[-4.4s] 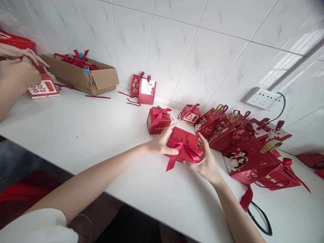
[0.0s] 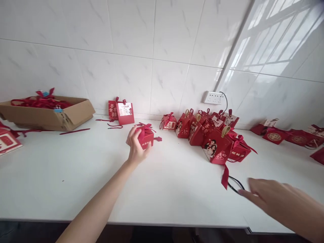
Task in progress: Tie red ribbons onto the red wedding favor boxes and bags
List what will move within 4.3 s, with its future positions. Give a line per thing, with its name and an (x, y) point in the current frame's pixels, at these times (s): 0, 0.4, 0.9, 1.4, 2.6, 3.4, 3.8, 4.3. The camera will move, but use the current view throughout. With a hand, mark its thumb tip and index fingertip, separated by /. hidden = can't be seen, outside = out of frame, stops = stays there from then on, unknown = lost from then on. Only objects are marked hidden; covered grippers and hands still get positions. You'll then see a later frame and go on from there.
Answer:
small red favor box with ribbon bow: (145, 136) (146, 138) (166, 150) (163, 147) (161, 148) stops
left hand: (150, 143)/(141, 130) (146, 146)/(133, 130) (162, 165)/(159, 138) (161, 161)/(153, 135) (157, 144)/(152, 147) (153, 142)/(150, 146) stops
right hand: (241, 190)/(259, 198) (159, 145)/(159, 150) (175, 142)/(176, 143) (169, 149)/(172, 152) (173, 145)/(173, 150) (171, 149)/(177, 155) (170, 149)/(174, 154) (168, 156)/(171, 157)

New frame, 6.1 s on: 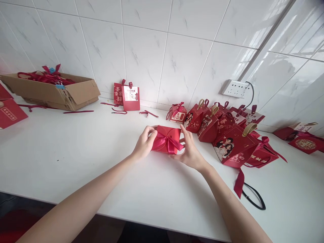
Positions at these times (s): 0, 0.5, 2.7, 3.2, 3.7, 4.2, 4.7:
small red favor box with ribbon bow: (167, 140) (164, 146) hidden hidden hidden hidden hidden
left hand: (156, 131)/(156, 135) (152, 129)/(154, 132) (155, 141)/(156, 143) (155, 144)/(159, 142) (143, 127)/(142, 126) (116, 103)/(112, 102) (126, 100)/(123, 100)
right hand: (170, 155)/(180, 124) (167, 157)/(175, 130) unknown

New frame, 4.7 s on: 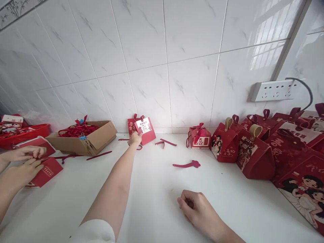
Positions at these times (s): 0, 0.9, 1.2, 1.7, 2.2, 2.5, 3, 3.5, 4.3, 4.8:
red favor bag with white illustrated flap: (145, 130) (212, 190) (208, 197) (221, 221) outside outside outside outside outside outside
left hand: (141, 133)/(138, 134) (200, 195)/(188, 176) (199, 189)/(195, 174) (212, 219)/(207, 193) (206, 223)/(209, 212) (212, 230)/(212, 220) (243, 242)/(237, 242) outside outside outside
right hand: (179, 199)/(188, 211) (236, 172)/(219, 160) (219, 183)/(210, 175) (227, 196)/(221, 179) (254, 240)/(239, 204) (247, 208)/(247, 219) (248, 231)/outside outside outside unknown

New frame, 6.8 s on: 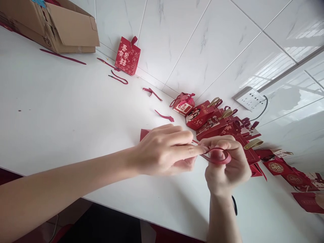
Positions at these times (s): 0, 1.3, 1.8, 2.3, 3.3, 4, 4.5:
red favor bag with white illustrated flap: (175, 148) (176, 148) (162, 148) (177, 150) (186, 145) (181, 145) (172, 134)
left hand: (194, 151)/(205, 152) (195, 149)/(207, 149) (191, 155)/(195, 151) (187, 159)/(196, 156) (193, 151)/(206, 154) (192, 149)/(202, 148) (160, 98)/(167, 106)
right hand: (212, 147)/(213, 151) (219, 149)/(217, 151) (190, 155)/(192, 141) (203, 158)/(196, 162) (212, 149)/(210, 151) (210, 144)/(209, 146) (165, 140)/(182, 124)

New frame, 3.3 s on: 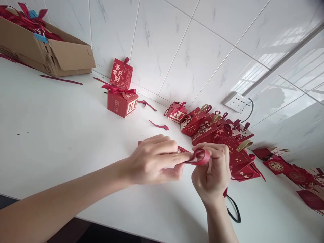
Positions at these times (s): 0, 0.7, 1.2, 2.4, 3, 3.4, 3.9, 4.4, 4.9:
red favor bag with white illustrated flap: (175, 152) (171, 152) (159, 144) (225, 130) stops
red bow-tied favor box with cream double-happiness panel: (122, 101) (122, 101) (122, 101) (162, 138) (176, 137) stops
left hand: (182, 158)/(193, 159) (181, 156)/(189, 154) (150, 111)/(158, 117) (152, 122)/(152, 117) (160, 152)/(165, 120) stops
right hand: (200, 154)/(197, 156) (199, 149)/(198, 151) (160, 149)/(175, 132) unknown

